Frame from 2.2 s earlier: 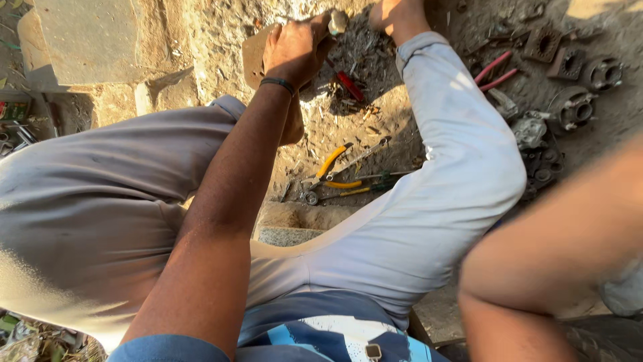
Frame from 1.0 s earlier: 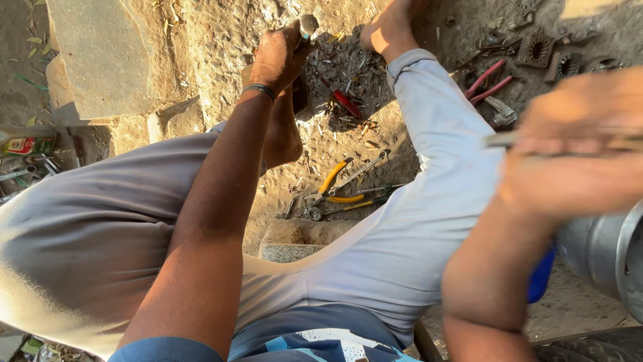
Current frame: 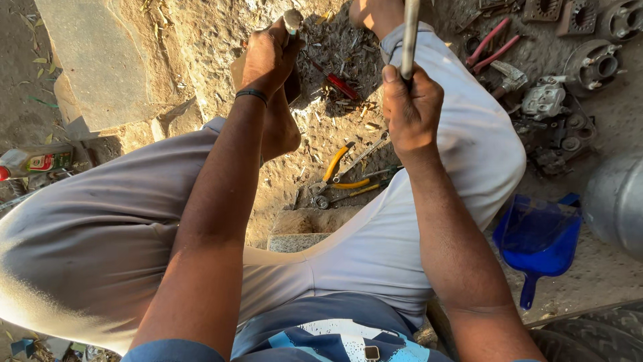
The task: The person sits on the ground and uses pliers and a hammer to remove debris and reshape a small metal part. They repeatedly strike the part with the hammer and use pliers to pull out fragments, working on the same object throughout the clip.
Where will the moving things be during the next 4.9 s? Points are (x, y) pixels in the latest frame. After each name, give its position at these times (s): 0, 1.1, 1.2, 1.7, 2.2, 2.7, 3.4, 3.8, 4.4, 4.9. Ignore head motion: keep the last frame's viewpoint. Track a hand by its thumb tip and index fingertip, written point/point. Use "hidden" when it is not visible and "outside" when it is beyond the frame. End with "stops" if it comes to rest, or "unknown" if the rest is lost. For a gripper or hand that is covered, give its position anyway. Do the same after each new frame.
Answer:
steel ball-peen hammer: (410, 30) (415, 34) (418, 33) (367, 43) (327, 52) (397, 28) (305, 61) (349, 38) (407, 28) (397, 22)
teal steel chisel: (287, 34) (261, 20) (263, 18) (283, 24) (273, 29) (275, 31) (276, 38) (246, 18) (275, 10) (270, 26)
left hand: (302, 42)/(290, 42) (271, 11)/(270, 14) (273, 13)/(270, 15) (292, 26)/(281, 14) (286, 22)/(280, 17) (291, 35)/(283, 31) (294, 40)/(290, 39) (253, 15)/(254, 13) (291, 2)/outside (290, 22)/(287, 19)
right hand: (391, 72)/(389, 86) (390, 73)/(396, 97) (395, 70)/(399, 94) (560, 37)/(531, 64) (343, 106)/(351, 120) (385, 77)/(382, 93) (333, 105)/(343, 116) (361, 80)/(378, 102) (394, 66)/(395, 93) (386, 66)/(389, 92)

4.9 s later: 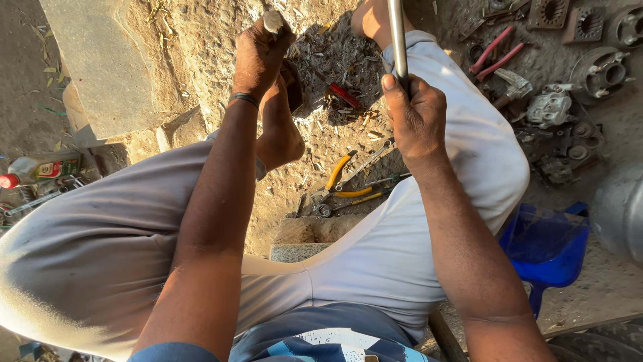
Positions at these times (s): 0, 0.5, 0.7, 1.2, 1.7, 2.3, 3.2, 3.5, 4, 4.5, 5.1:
steel ball-peen hammer: (398, 35) (470, 19) (411, 35) (325, 59) (409, 36) (418, 49) outside outside (387, 15) (387, 25) (427, 17)
teal steel chisel: (271, 37) (296, 45) (297, 41) (291, 52) (281, 56) (269, 55) hidden hidden (273, 45) (273, 50) (292, 13)
left hand: (292, 33)/(289, 31) (308, 45)/(297, 33) (310, 43)/(298, 34) (300, 46)/(295, 38) (293, 73)/(269, 44) (288, 80)/(278, 48) (293, 87)/(285, 65) (286, 46)/(278, 43) (293, 56)/(275, 49) (297, 89)/(275, 59) (306, 3)/(308, 13)
right hand: (387, 79)/(390, 104) (456, 86)/(450, 97) (635, 32)/(599, 53) (350, 112)/(354, 123) (393, 74)/(400, 104) (400, 75)/(405, 109) (397, 70)/(407, 95) (392, 63)/(404, 87) (378, 74)/(390, 98) (377, 80)/(391, 102) (401, 72)/(409, 101)

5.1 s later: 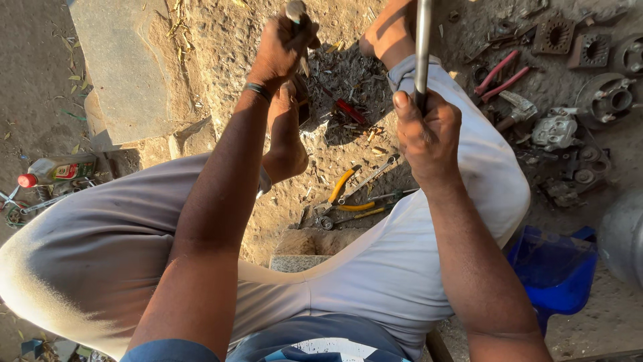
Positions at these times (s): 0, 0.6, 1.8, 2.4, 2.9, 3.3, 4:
steel ball-peen hammer: (423, 45) (440, 46) (387, 88) (438, 68) (390, 77) (361, 82) (503, 67)
teal steel chisel: (299, 35) (303, 60) (312, 74) (296, 54) (308, 54) (299, 62) (311, 65)
left hand: (313, 26)/(315, 35) (335, 49)/(326, 57) (339, 65)/(335, 67) (324, 41)/(313, 48) (332, 55)/(311, 31) (331, 53)/(321, 43) (338, 51)/(333, 61)
right hand: (398, 96)/(406, 123) (411, 101)/(407, 114) (375, 137)/(383, 156) (412, 125)/(413, 148) (520, 77)/(509, 111) (362, 130)/(371, 152) (469, 93)/(457, 121)

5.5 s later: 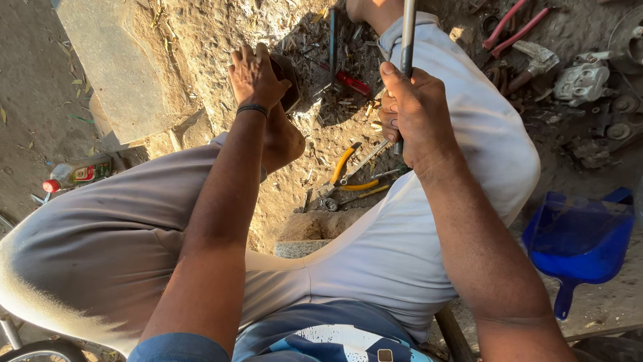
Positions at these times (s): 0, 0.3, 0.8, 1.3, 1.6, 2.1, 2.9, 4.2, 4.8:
steel ball-peen hammer: (409, 35) (402, 42) (395, 38) (392, 39) (388, 42) (395, 18) (426, 12) hidden (353, 74)
teal steel chisel: (333, 42) (333, 42) (333, 42) (333, 42) (333, 42) (322, 36) (262, 35) (249, 16) (231, 19)
left hand: (288, 87)/(261, 52) (285, 61)/(267, 59) (284, 76)/(288, 38) (279, 69)/(268, 30) (270, 64)/(267, 45) (332, 51)/(331, 52) outside outside outside/(285, 11)
right hand: (384, 65)/(398, 89) (377, 70)/(390, 92) (373, 70)/(386, 92) (370, 69)/(388, 92) (367, 71)/(380, 92) (381, 66)/(395, 86) (403, 56)/(411, 77) outside/(496, 53) (358, 118)/(371, 138)

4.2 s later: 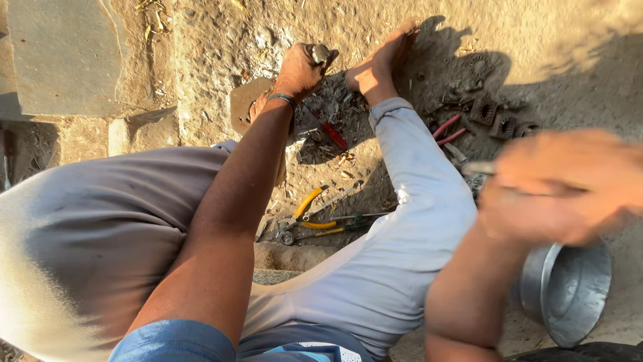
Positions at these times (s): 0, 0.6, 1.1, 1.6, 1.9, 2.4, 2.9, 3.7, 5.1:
steel ball-peen hammer: hidden (361, 135) (426, 118) (401, 133) (386, 142) (432, 142) (430, 135) (426, 123) (419, 119)
teal steel chisel: (312, 65) (303, 63) (314, 90) (313, 93) (312, 101) (313, 81) (311, 79) (307, 79) (308, 69)
left hand: (334, 53)/(326, 59) (320, 51)/(312, 65) (332, 81)/(314, 73) (338, 90)/(316, 79) (334, 91)/(327, 88) (325, 63)/(312, 69) (335, 64)/(322, 71) (316, 61)/(315, 67) (318, 51)/(303, 67)
right hand: (602, 155)/(554, 174) (357, 171)/(362, 189) (403, 162)/(398, 177) (503, 160)/(477, 184) (362, 173)/(360, 193) (399, 179)/(396, 196) outside/(605, 210) (397, 160)/(397, 181) (387, 159)/(390, 178)

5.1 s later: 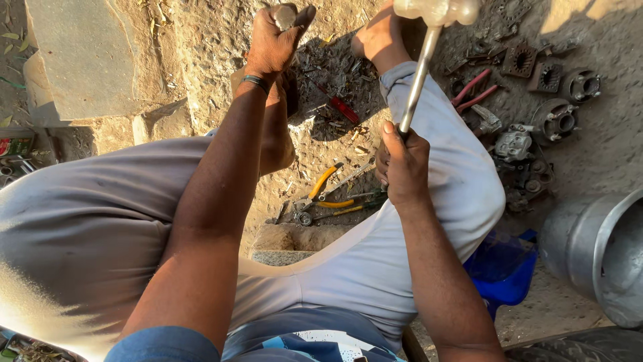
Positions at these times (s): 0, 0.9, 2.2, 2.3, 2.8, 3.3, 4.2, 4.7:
steel ball-peen hammer: (420, 75) (342, 100) (461, 64) (549, 61) (380, 63) (412, 61) (418, 65) (428, 74)
teal steel chisel: (282, 34) (286, 53) (313, 46) (314, 42) (301, 46) (325, 113) (326, 133) (326, 133)
left hand: (307, 16)/(295, 36) (320, 45)/(316, 38) (344, 35)/(336, 39) (347, 34)/(332, 36) (331, 33)/(328, 36) (352, 124)/(345, 125) (309, 81)/(313, 65) (277, 55)/(274, 60)
right hand: (387, 126)/(392, 146) (342, 137)/(357, 160) (423, 99)/(425, 125) (480, 96)/(461, 108) (370, 109)/(372, 126) (393, 88)/(397, 112) (397, 88)/(403, 111) (407, 89)/(412, 111)

